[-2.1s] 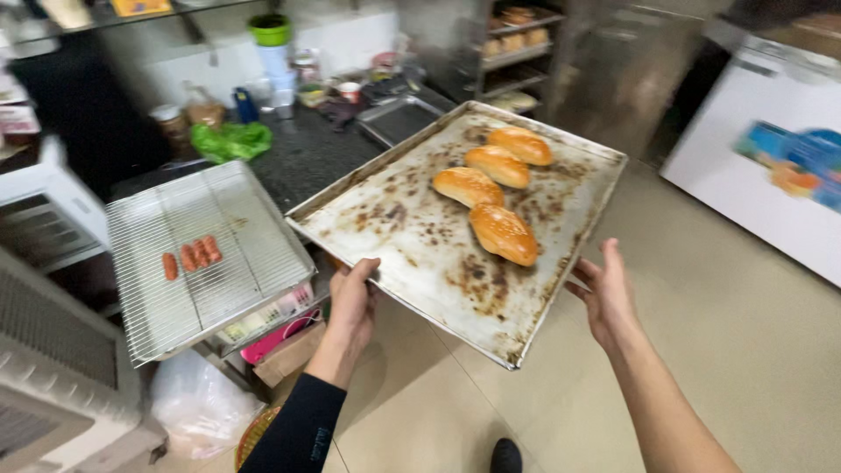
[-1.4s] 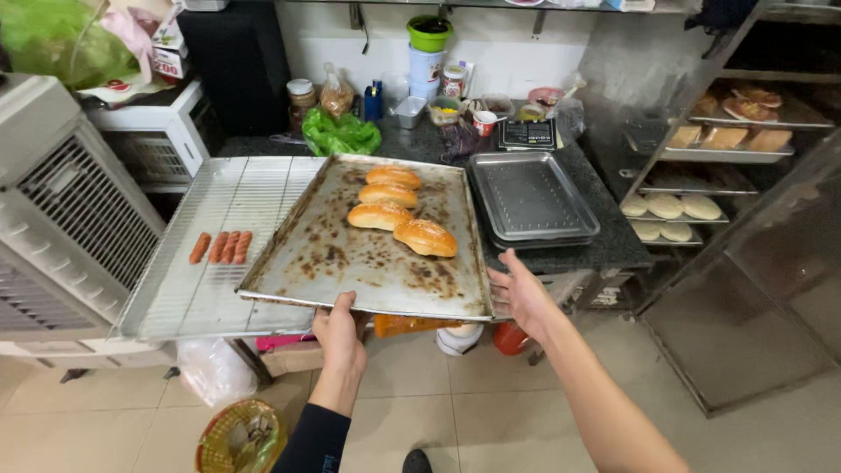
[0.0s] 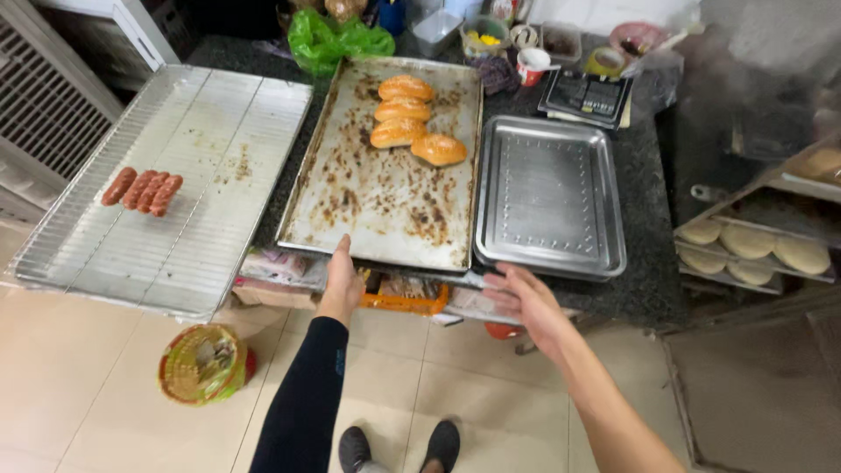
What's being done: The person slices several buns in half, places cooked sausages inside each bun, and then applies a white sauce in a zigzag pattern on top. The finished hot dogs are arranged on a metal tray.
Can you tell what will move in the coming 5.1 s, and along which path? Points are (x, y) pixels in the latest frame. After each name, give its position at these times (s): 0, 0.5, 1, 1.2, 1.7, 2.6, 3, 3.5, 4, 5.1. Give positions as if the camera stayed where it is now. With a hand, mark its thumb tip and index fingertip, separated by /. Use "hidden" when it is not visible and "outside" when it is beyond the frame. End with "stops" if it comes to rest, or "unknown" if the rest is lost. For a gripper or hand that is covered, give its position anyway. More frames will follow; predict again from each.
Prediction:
long bread knife: hidden hidden hidden hidden hidden (261, 283) (356, 200) (344, 116) (349, 106) (364, 134)
golden sesame bun: (439, 148) (441, 150) (441, 150) (441, 150) (441, 150) (441, 150) (441, 150) (440, 156) (431, 181) (390, 212)
left hand: (347, 238)/(355, 240) (376, 325)/(371, 306) (368, 323)/(361, 309) (362, 310)/(357, 313) (365, 294)/(354, 279) (208, 351)/(211, 333) (299, 263)/(290, 244) (337, 165)/(330, 172) (337, 145)/(333, 155) (356, 169)/(364, 179)
right hand: (513, 272)/(498, 265) (458, 289)/(446, 285) (430, 321)/(424, 313) (424, 320)/(415, 315) (432, 330)/(423, 324) (276, 363)/(280, 375) (333, 237)/(329, 245) (454, 118)/(451, 130) (440, 142)/(444, 153) (404, 177)/(399, 195)

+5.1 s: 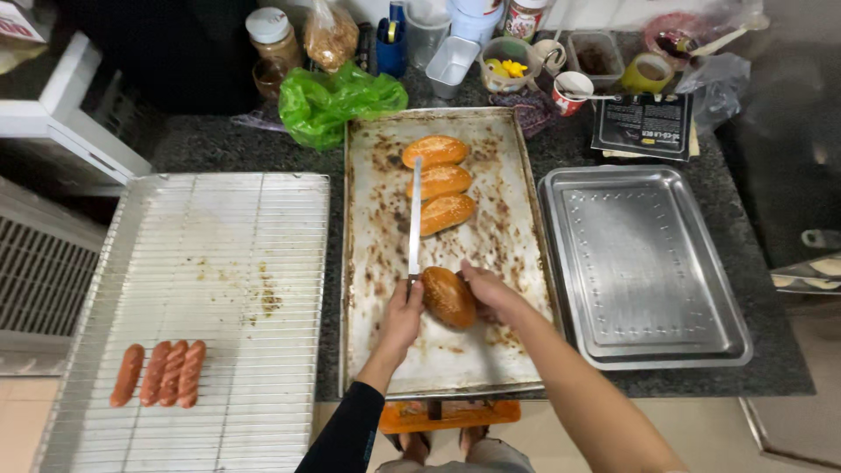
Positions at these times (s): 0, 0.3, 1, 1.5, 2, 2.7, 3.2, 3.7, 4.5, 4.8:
long bread knife: (415, 230) (411, 220) (495, 187) (491, 197) (478, 217) (490, 229) (490, 212) (481, 246) (468, 240) (465, 235)
golden sesame bun: (448, 297) (454, 287) (495, 204) (479, 209) (472, 219) (485, 219) (481, 215) (482, 212) (469, 215) (469, 206)
left hand: (418, 282)/(424, 284) (420, 274)/(430, 265) (493, 269)/(476, 278) (489, 280)/(471, 285) (479, 298)/(461, 297) (488, 318)/(464, 308) (487, 302)/(466, 298) (479, 331)/(461, 331) (465, 319)/(449, 322) (458, 325)/(441, 322)
right hand: (466, 263)/(457, 278) (467, 266)/(455, 269) (540, 166)/(474, 171) (510, 163)/(457, 167) (496, 173)/(450, 185) (503, 172)/(464, 180) (498, 172)/(459, 177) (494, 165)/(453, 172) (478, 173)/(445, 180) (473, 162)/(442, 171)

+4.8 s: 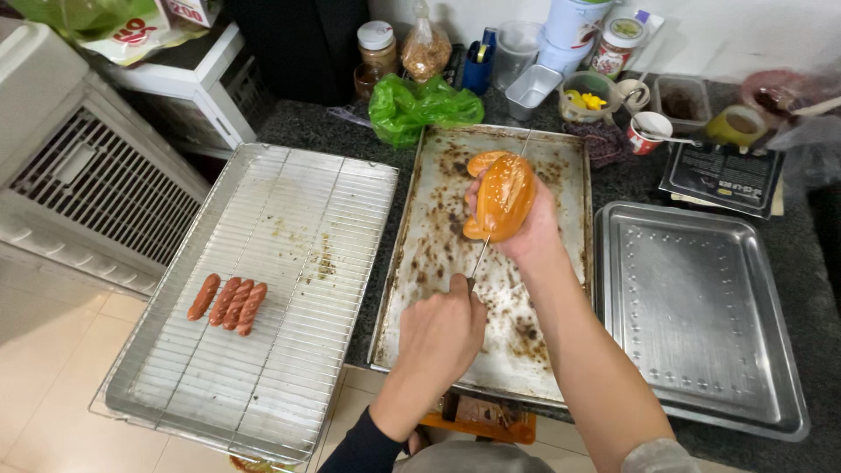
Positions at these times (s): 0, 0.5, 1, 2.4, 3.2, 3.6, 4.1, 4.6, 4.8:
long bread knife: (495, 221) (335, 252) (342, 228) (390, 238) (468, 187) (501, 183) (497, 187) (494, 193) (492, 195)
golden sesame bun: (505, 197) (449, 233) (408, 268) stops
golden sesame bun: (473, 229) (473, 229) (473, 229) (454, 267) (481, 209) (500, 204) (491, 211) stops
left hand: (473, 298)/(459, 295) (318, 319)/(324, 314) (325, 281)/(332, 280) (385, 295)/(388, 298) (453, 266)/(449, 267) (490, 263)/(474, 267) (487, 270)/(471, 267) stops
right hand: (519, 165)/(489, 168) (475, 208)/(452, 206) (440, 239)/(442, 234) (449, 245)/(455, 253) (511, 177)/(468, 181) (533, 167)/(481, 169) (518, 172)/(473, 170) (516, 176)/(473, 175) (513, 176)/(471, 177)

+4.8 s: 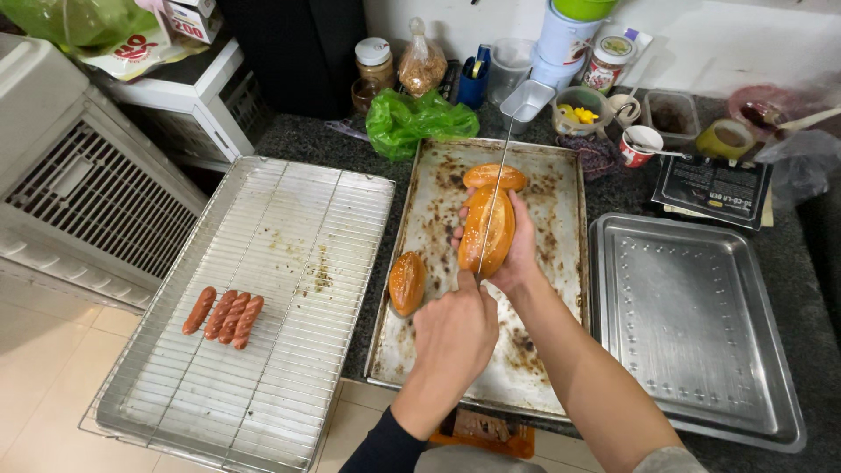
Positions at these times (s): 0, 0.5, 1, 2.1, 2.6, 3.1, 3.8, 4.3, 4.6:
long bread knife: (493, 210) (485, 224) (490, 255) (495, 246) (492, 265) (438, 298) (395, 248) (444, 215) (435, 221)
golden sesame bun: (488, 231) (484, 239) (495, 235) (499, 230) (515, 220) (542, 212) (441, 280) stops
golden sesame bun: (482, 202) (482, 202) (482, 202) (482, 202) (482, 202) (482, 202) (482, 202) (499, 188) (489, 208)
left hand: (485, 289)/(470, 289) (479, 303)/(462, 300) (481, 320)/(466, 322) (484, 308)/(471, 313) (475, 333)/(460, 332) (386, 362)/(395, 360) (381, 302)/(384, 296) (443, 272)/(436, 269) (440, 272)/(432, 270)
right hand: (512, 191)/(471, 192) (505, 198)/(466, 200) (514, 197)/(479, 196) (519, 193)/(488, 191) (531, 184)/(503, 181) (570, 187)/(548, 180) (464, 250)/(469, 247) (515, 182)/(514, 190) (484, 203)/(491, 214)

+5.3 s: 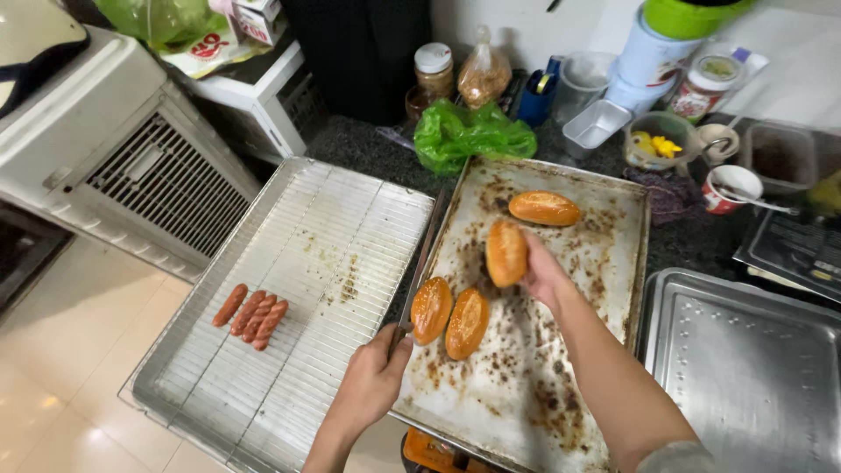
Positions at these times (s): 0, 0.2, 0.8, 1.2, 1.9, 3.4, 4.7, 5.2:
long bread knife: (419, 269) (445, 251) (532, 264) (521, 268) (521, 271) (511, 310) (429, 300) (460, 242)
golden sesame bun: (506, 252) (520, 244) (518, 292) (509, 291) (514, 285) (531, 272) (503, 332) (503, 332)
left hand: (409, 339)/(405, 339) (427, 326)/(426, 313) (499, 347)/(487, 334) (492, 350)/(477, 346) (493, 355)/(479, 345) (487, 384)/(471, 362) (397, 356)/(398, 348) (451, 298)/(448, 294)
right hand: (521, 228)/(502, 232) (565, 210)/(514, 207) (575, 232)/(522, 225) (561, 233)/(513, 227) (555, 232)/(514, 225) (561, 226)/(532, 221) (530, 283)/(534, 278) (543, 181)/(546, 191)

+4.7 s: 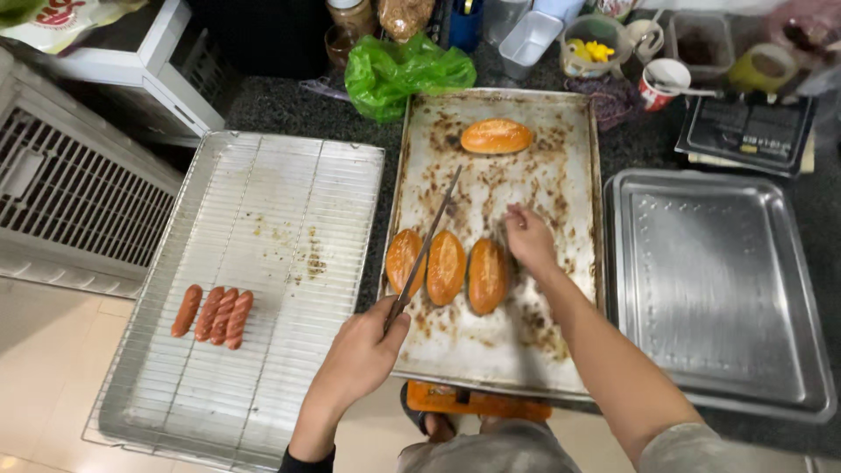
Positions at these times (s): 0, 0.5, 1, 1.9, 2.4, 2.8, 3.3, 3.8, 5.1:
long bread knife: (423, 252) (438, 185) (425, 194) (534, 175) (506, 196) (500, 209) (496, 201) (501, 240) (496, 319)
golden sesame bun: (495, 137) (500, 127) (499, 152) (543, 191) (510, 205) (508, 209) (501, 208) (513, 201) (513, 291)
left hand: (404, 316)/(402, 308) (443, 245)/(437, 242) (436, 254)/(426, 254) (529, 254)/(510, 247) (503, 279)/(484, 278) (502, 289)/(483, 286) (499, 277)/(476, 274) (497, 312)/(474, 299) (479, 393)/(461, 385)
right hand: (510, 214)/(511, 208) (501, 106)/(504, 117) (471, 163)/(477, 148) (567, 137)/(507, 140) (536, 148)/(487, 149) (526, 150)/(477, 151) (519, 152)/(473, 158) (531, 139)/(488, 143) (549, 212)/(508, 211)

